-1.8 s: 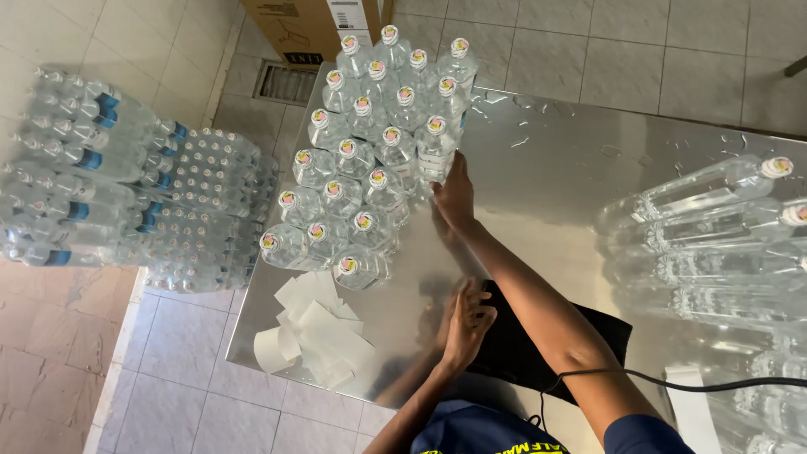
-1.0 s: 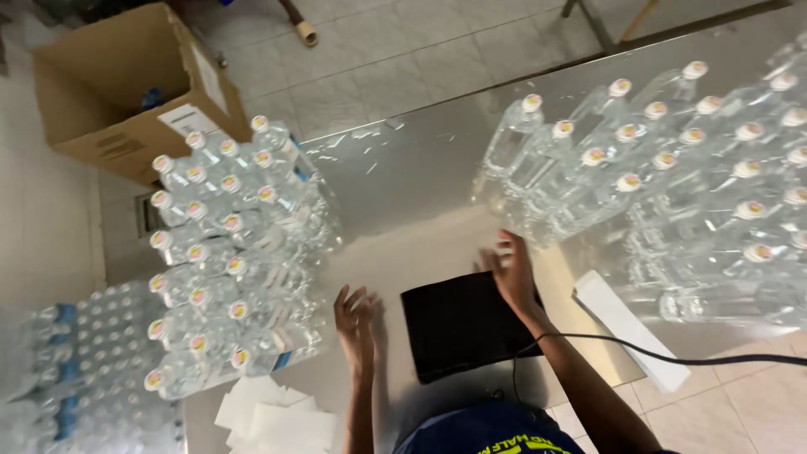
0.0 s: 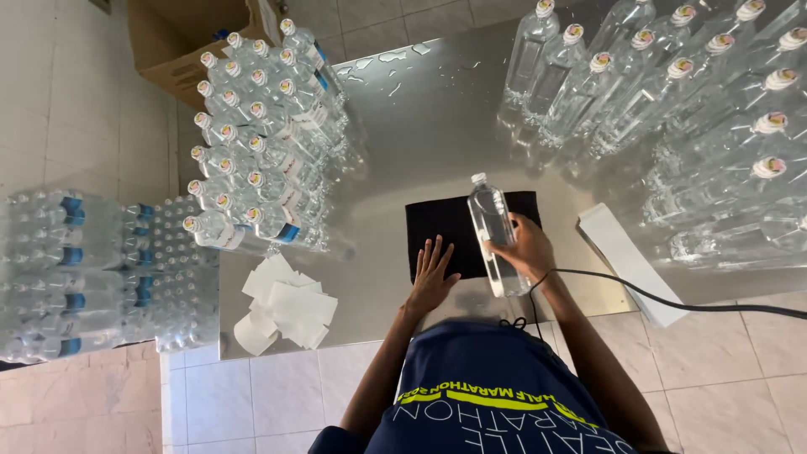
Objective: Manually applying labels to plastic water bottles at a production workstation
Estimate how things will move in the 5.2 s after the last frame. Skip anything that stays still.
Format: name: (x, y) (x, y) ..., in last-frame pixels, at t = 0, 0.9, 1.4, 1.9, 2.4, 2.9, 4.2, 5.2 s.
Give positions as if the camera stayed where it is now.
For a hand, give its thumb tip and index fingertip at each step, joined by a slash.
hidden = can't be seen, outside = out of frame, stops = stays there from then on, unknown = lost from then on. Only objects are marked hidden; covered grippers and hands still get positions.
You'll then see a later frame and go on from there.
clear water bottle: (496, 237) (476, 239) stops
white and blue bottle label: (628, 265) (628, 265) (617, 255) (526, 237) (491, 211) (511, 236) (472, 225) (504, 195)
left hand: (463, 272)/(454, 242) (430, 250)/(429, 246) (455, 241)/(461, 236) (515, 194)/(502, 162) (476, 197)/(482, 173) (498, 222)/(506, 202) (401, 259)/(403, 237) (416, 212)/(427, 216)
right hand: (485, 246)/(509, 216) (570, 250)/(576, 257) (621, 240)/(622, 239) (526, 213)/(513, 199) (498, 213)/(497, 207) (504, 231)/(499, 225) (522, 204)/(522, 211) (549, 210)/(527, 211)

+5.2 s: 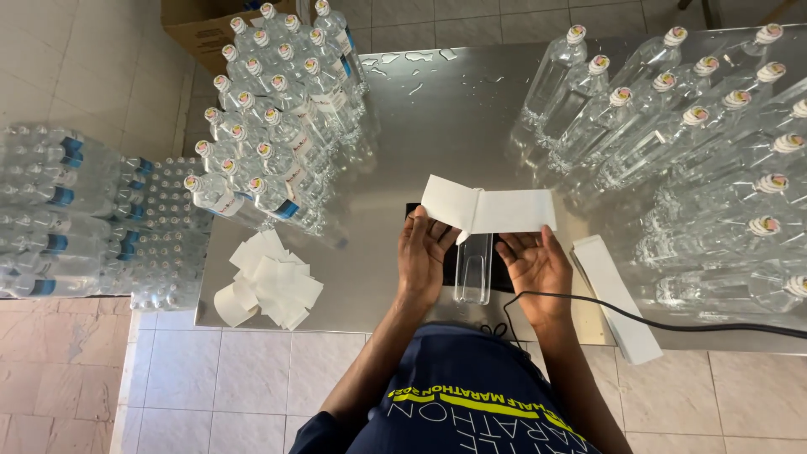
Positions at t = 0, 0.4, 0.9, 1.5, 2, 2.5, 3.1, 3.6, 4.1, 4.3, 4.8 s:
white and blue bottle label: (507, 211) (522, 205) (522, 215) (519, 213) (513, 213) (500, 212) (551, 201) (541, 221) (601, 207) (556, 195) (478, 222)
white backing paper strip: (450, 203) (470, 208) (444, 204) (475, 213) (447, 208) (436, 207) (279, 250) (276, 282) stops
left hand: (420, 211)/(430, 217) (442, 218)/(453, 219) (401, 212)/(411, 218) (436, 213)/(460, 219) (438, 214)/(455, 212) (443, 226)/(442, 212) (283, 265)/(269, 258) (297, 296)/(274, 295) (310, 280)/(286, 277) (389, 248)/(394, 234) (479, 251)/(480, 224)
right hand: (549, 232)/(528, 229) (496, 263)/(500, 204) (540, 227)/(533, 228) (539, 225)/(533, 220) (548, 222)/(541, 217) (535, 221)/(530, 218) (580, 207)/(575, 203) (567, 222)/(563, 215) (570, 228)/(580, 221) (538, 222)/(542, 223) (478, 263)/(472, 213)

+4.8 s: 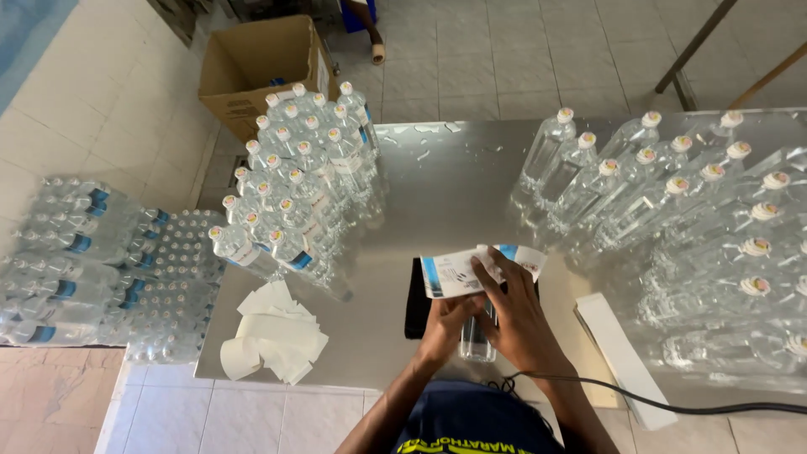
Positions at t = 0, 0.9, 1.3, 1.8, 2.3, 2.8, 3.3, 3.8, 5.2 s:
clear water bottle: (478, 322) (478, 322) (478, 322) (478, 322) (478, 322) (478, 322) (478, 322) (481, 304) (471, 288)
white and blue bottle label: (480, 271) (476, 314) (482, 280) (492, 294) (486, 277) (486, 275) (487, 273) (481, 279) (467, 292)
left hand: (482, 299)/(482, 274) (478, 312)/(478, 290) (461, 296)/(469, 287) (471, 287)/(471, 304) (474, 256)/(466, 277) (471, 262)/(465, 269) (470, 262)/(465, 268) (470, 275)/(461, 296) (447, 271)/(454, 267)
right hand: (481, 311)/(475, 262) (488, 289)/(493, 283) (504, 280)/(504, 291) (513, 294)/(508, 307) (503, 279)/(509, 283) (504, 277)/(510, 282) (503, 274)/(510, 278) (499, 276)/(503, 285) (451, 320)/(507, 252)

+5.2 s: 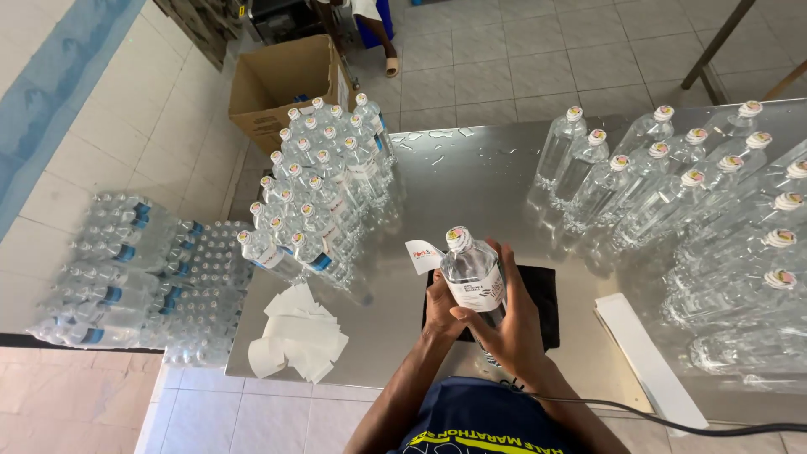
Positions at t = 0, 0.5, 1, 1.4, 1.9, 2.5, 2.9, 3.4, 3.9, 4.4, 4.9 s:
clear water bottle: (477, 284) (490, 290) (513, 279) (486, 282) (490, 343) (488, 385) (476, 373) (426, 334) (414, 290) (368, 233) (364, 206)
white and blue bottle label: (474, 289) (475, 294) (496, 279) (472, 291) (480, 318) (468, 333) (462, 342) (422, 321) (406, 287) (365, 234) (364, 207)
left hand: (457, 270)/(463, 266) (460, 267)/(476, 252) (431, 286)/(415, 263) (502, 328)/(452, 255) (525, 396)/(488, 305) (483, 433)/(497, 333) (468, 409)/(485, 307) (443, 377)/(445, 293) (439, 326)/(425, 282) (402, 249)/(369, 239) (390, 222)/(360, 234)
right hand: (456, 313)/(508, 247) (463, 334)/(485, 284) (481, 316)/(497, 294) (469, 312)/(510, 262) (495, 333)/(501, 287) (495, 355)/(479, 320) (483, 387)/(483, 315) (472, 356)/(467, 302) (429, 330)/(449, 271) (492, 309)/(506, 283) (505, 310)/(513, 291)

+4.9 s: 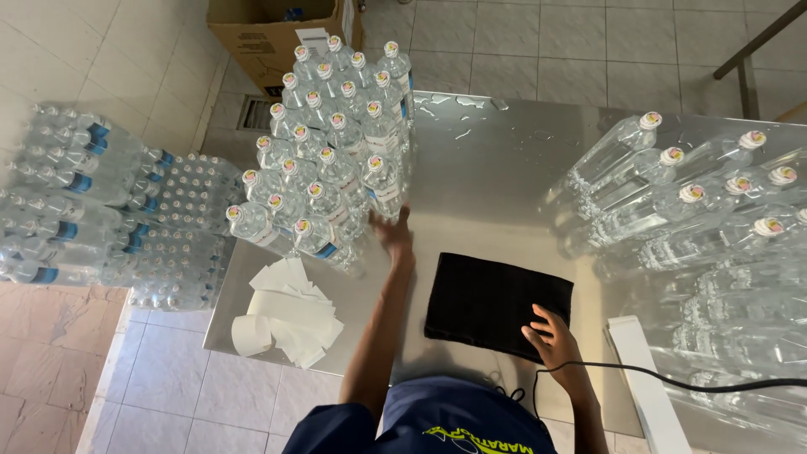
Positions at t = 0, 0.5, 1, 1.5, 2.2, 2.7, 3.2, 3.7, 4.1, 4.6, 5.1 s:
clear water bottle: (385, 189) (375, 172) (379, 177) stops
clear water bottle: (637, 219) (637, 219) (637, 219) (635, 234) (525, 317) (503, 321) (503, 321) (503, 321) (510, 326) (501, 324) (501, 324)
white and blue bottle label: (386, 192) (375, 173) stops
white and blue bottle label: hidden hidden (651, 393) (651, 393) (651, 393) (651, 393) (651, 393) (652, 388) (648, 350) (559, 352) (596, 326)
left hand: (405, 204)/(368, 209) (389, 191)/(375, 202) (472, 321)/(460, 284) (489, 334)/(468, 298) (466, 320)/(464, 307) (460, 328)/(462, 311) (458, 329)/(459, 312) (464, 329)/(461, 309) (509, 319)/(520, 301) (545, 289)/(529, 257) (572, 320)/(598, 301)
right hand: (527, 329)/(534, 305) (539, 335)/(544, 313) (629, 235)/(691, 226) (617, 232)/(667, 231) (521, 304)/(548, 308) (530, 311)/(542, 303) (535, 331)/(538, 332) (620, 362)/(625, 356) (668, 337)/(674, 326) (589, 307)/(543, 293) (576, 320)/(576, 311)

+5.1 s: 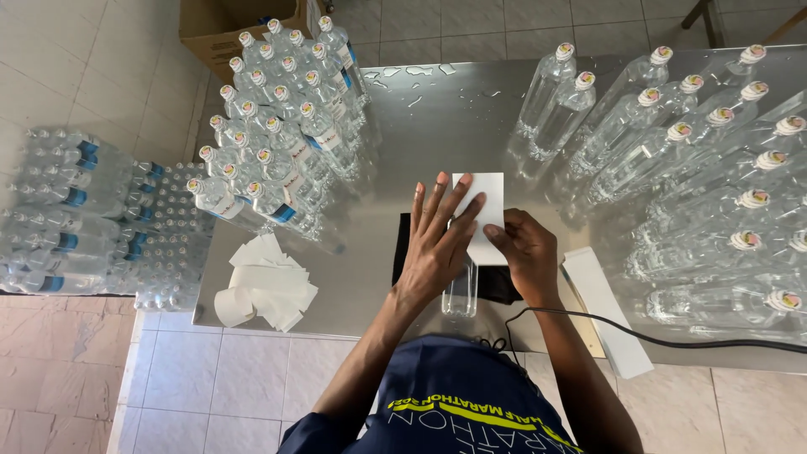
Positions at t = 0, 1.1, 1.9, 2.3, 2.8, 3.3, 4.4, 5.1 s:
white and blue bottle label: (482, 217) (486, 279) (416, 268) (396, 231) (434, 249) (447, 228) (472, 218) (446, 230)
small white backing paper piece: hidden (437, 256) (267, 280) hidden hidden hidden hidden hidden
left hand: (473, 223)/(486, 197) (421, 249)/(430, 251) (269, 277)/(259, 268) (407, 276)/(398, 240) (422, 266)/(424, 246) (384, 234)/(401, 236) (381, 237)/(419, 210) (382, 224)/(408, 225)
right hand: (489, 230)/(489, 222) (493, 287)/(484, 265) (464, 239)/(465, 249) (442, 248)/(441, 247) (437, 260)/(435, 250) (463, 247)/(460, 233) (492, 229)/(483, 226) (498, 223)/(467, 218)

